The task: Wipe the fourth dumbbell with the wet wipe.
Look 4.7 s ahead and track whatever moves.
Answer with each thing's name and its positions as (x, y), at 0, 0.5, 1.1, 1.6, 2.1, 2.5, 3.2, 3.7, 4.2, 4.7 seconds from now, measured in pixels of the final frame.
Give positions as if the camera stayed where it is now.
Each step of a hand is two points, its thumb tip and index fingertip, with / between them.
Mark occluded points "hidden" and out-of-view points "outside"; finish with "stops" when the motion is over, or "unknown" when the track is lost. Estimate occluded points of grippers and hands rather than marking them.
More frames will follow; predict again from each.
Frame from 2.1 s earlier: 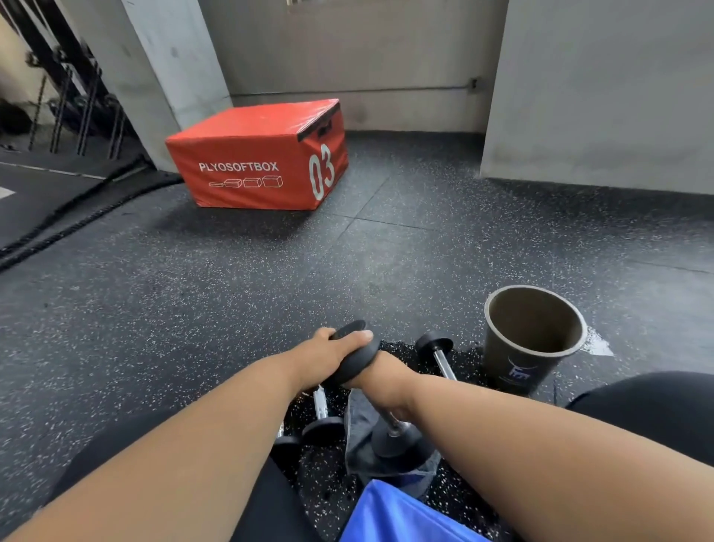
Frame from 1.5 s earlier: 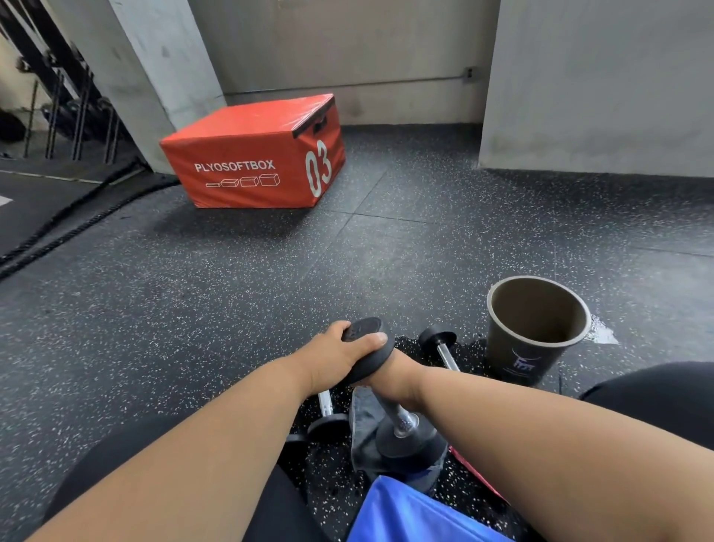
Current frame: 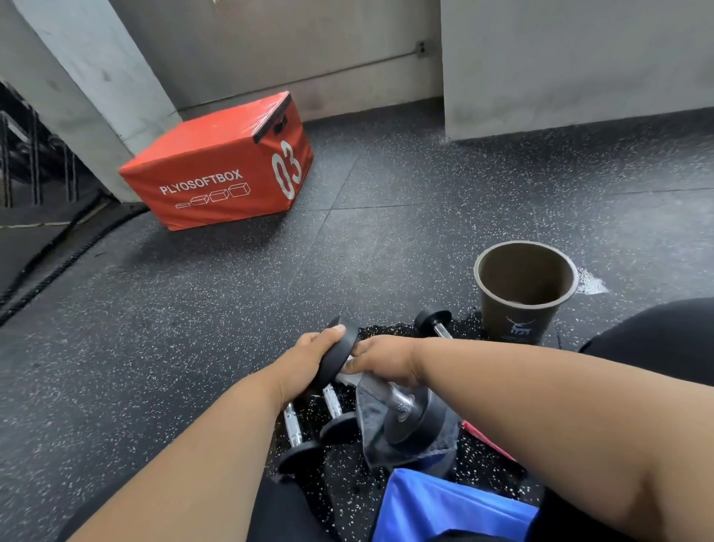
right hand: (350, 368)/(345, 370) (338, 379)/(336, 379) (334, 377)/(343, 370) (349, 387)/(350, 381) (340, 390)/(344, 384) (355, 376)/(336, 364) (341, 385)/(345, 373) (364, 350)/(365, 364) (340, 389)/(341, 373) (335, 389)/(338, 362)

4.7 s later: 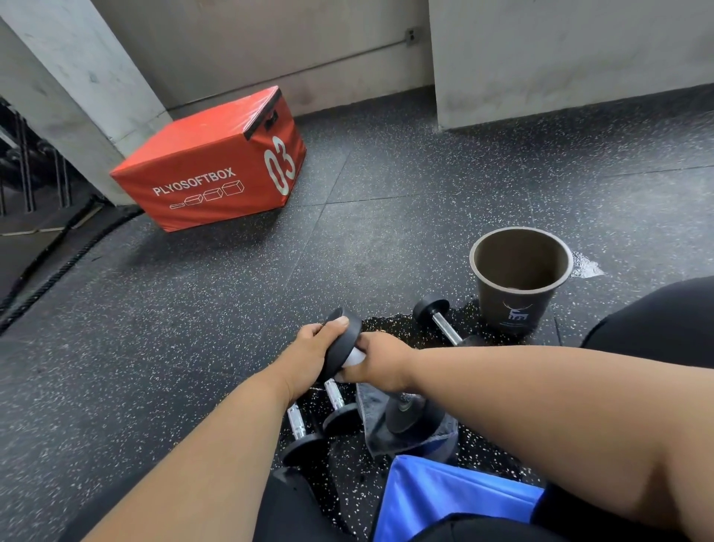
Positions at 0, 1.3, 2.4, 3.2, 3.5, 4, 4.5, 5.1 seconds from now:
white wet wipe: (354, 358) (356, 363) hidden (351, 360) (353, 363) (356, 365) (371, 375) (360, 364)
right hand: (334, 380)/(337, 354) (345, 376)/(359, 364) (346, 366)/(348, 365) (349, 371)/(347, 366) (351, 376)/(357, 360) (354, 380)/(357, 359) (373, 397)/(385, 379) (360, 379)/(351, 363)

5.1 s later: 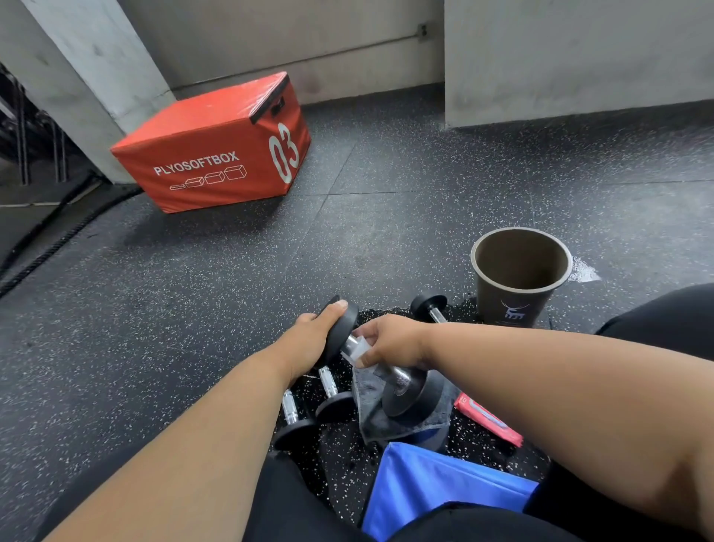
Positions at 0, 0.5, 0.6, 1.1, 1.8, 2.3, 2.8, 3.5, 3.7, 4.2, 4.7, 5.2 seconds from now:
white wet wipe: (359, 351) (375, 363) (376, 364) (359, 358) (370, 359) (364, 355) (378, 364) (371, 364) (375, 365) (368, 359) (366, 357) (383, 372)
right hand: (359, 365)/(350, 350) (381, 382)/(385, 378) (384, 382)/(387, 379) (352, 389)/(353, 361) (374, 380)/(388, 369) (368, 366)/(373, 360) (388, 382)/(393, 375) (379, 366)/(386, 361) (386, 349)/(388, 358) (365, 378)/(368, 351) (365, 368)/(375, 347) (393, 393)/(396, 371)

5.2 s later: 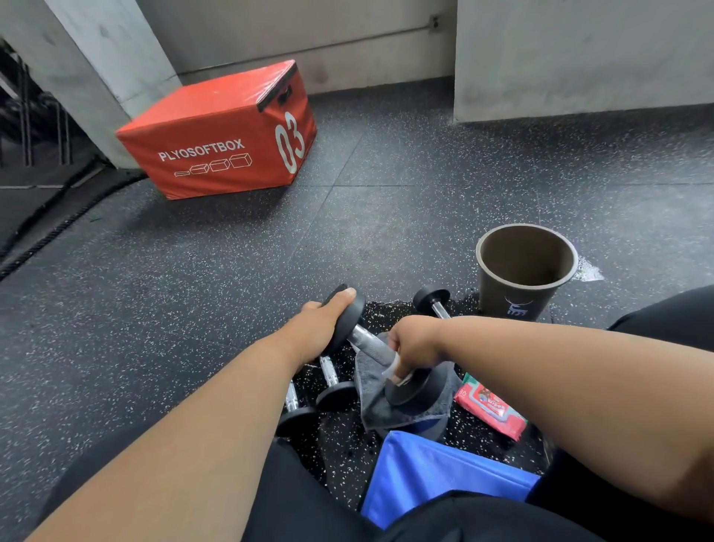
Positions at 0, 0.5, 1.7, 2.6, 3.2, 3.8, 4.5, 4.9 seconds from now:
white wet wipe: (387, 361) (378, 351) (394, 367) (383, 361) (388, 380) (401, 367) (398, 359) (388, 357)
right hand: (396, 381)/(400, 361) (384, 385)/(372, 356) (407, 360)/(400, 340) (389, 387)/(371, 343) (383, 377)/(386, 361) (410, 372)/(399, 345) (404, 365)/(383, 336) (399, 384)/(382, 362)

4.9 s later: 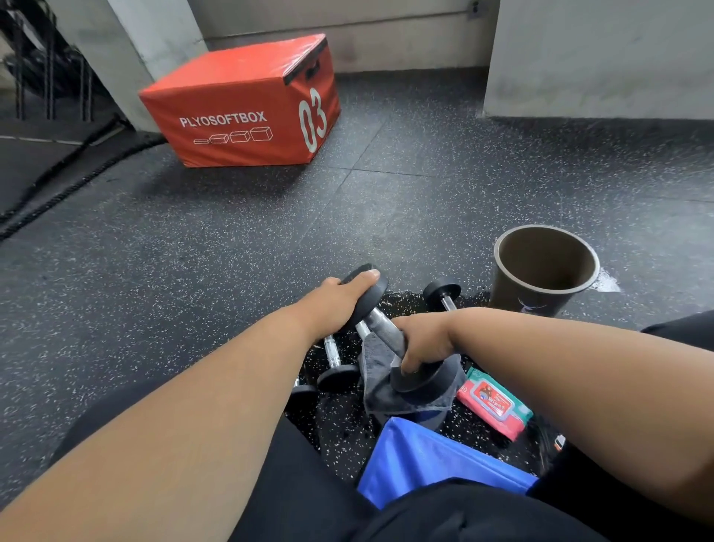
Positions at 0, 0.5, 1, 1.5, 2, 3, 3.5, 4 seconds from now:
white wet wipe: (398, 344) (390, 338) (406, 368) (417, 360) (411, 355) (394, 335) (411, 362) (415, 364)
right hand: (407, 372)/(391, 348) (391, 367)/(396, 350) (412, 369)/(397, 340) (422, 359)/(400, 322) (411, 366)/(398, 325) (403, 363)/(382, 341) (421, 349)/(405, 337) (420, 363)/(404, 348)

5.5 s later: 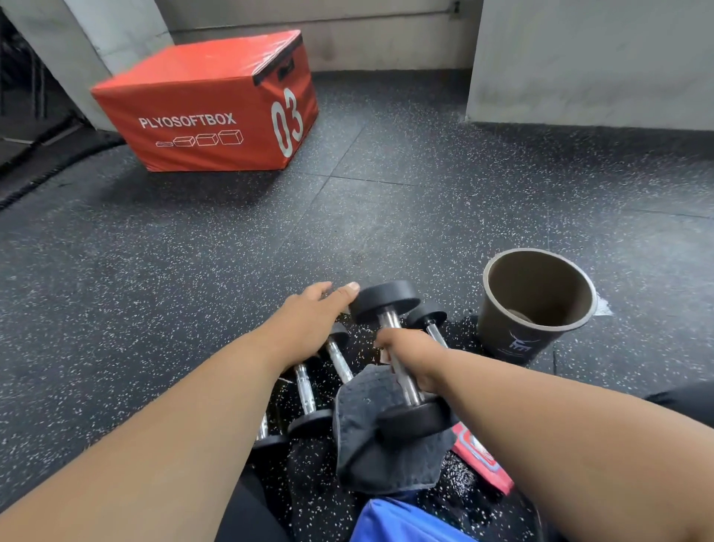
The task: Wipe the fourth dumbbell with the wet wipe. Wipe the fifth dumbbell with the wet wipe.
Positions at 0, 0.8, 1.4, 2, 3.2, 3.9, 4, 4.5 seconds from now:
black dumbbell with chrome handle: (399, 361) (402, 325) (384, 350) stops
white wet wipe: (386, 355) (391, 319) hidden hidden hidden (465, 330) (460, 330) (450, 331)
left hand: (356, 276)/(335, 281) (334, 312)/(322, 305) (324, 304)/(318, 299) (339, 305)/(327, 300) (410, 353)/(384, 334) (392, 346)/(370, 330) (388, 344)/(367, 329) (377, 327)/(362, 315)
right hand: (375, 345)/(382, 351) (383, 314)/(387, 316) (364, 340)/(371, 348) (391, 326)/(386, 337) (482, 303)/(479, 312) (456, 324)/(458, 324) (452, 324)/(453, 325) (455, 322)/(453, 319)

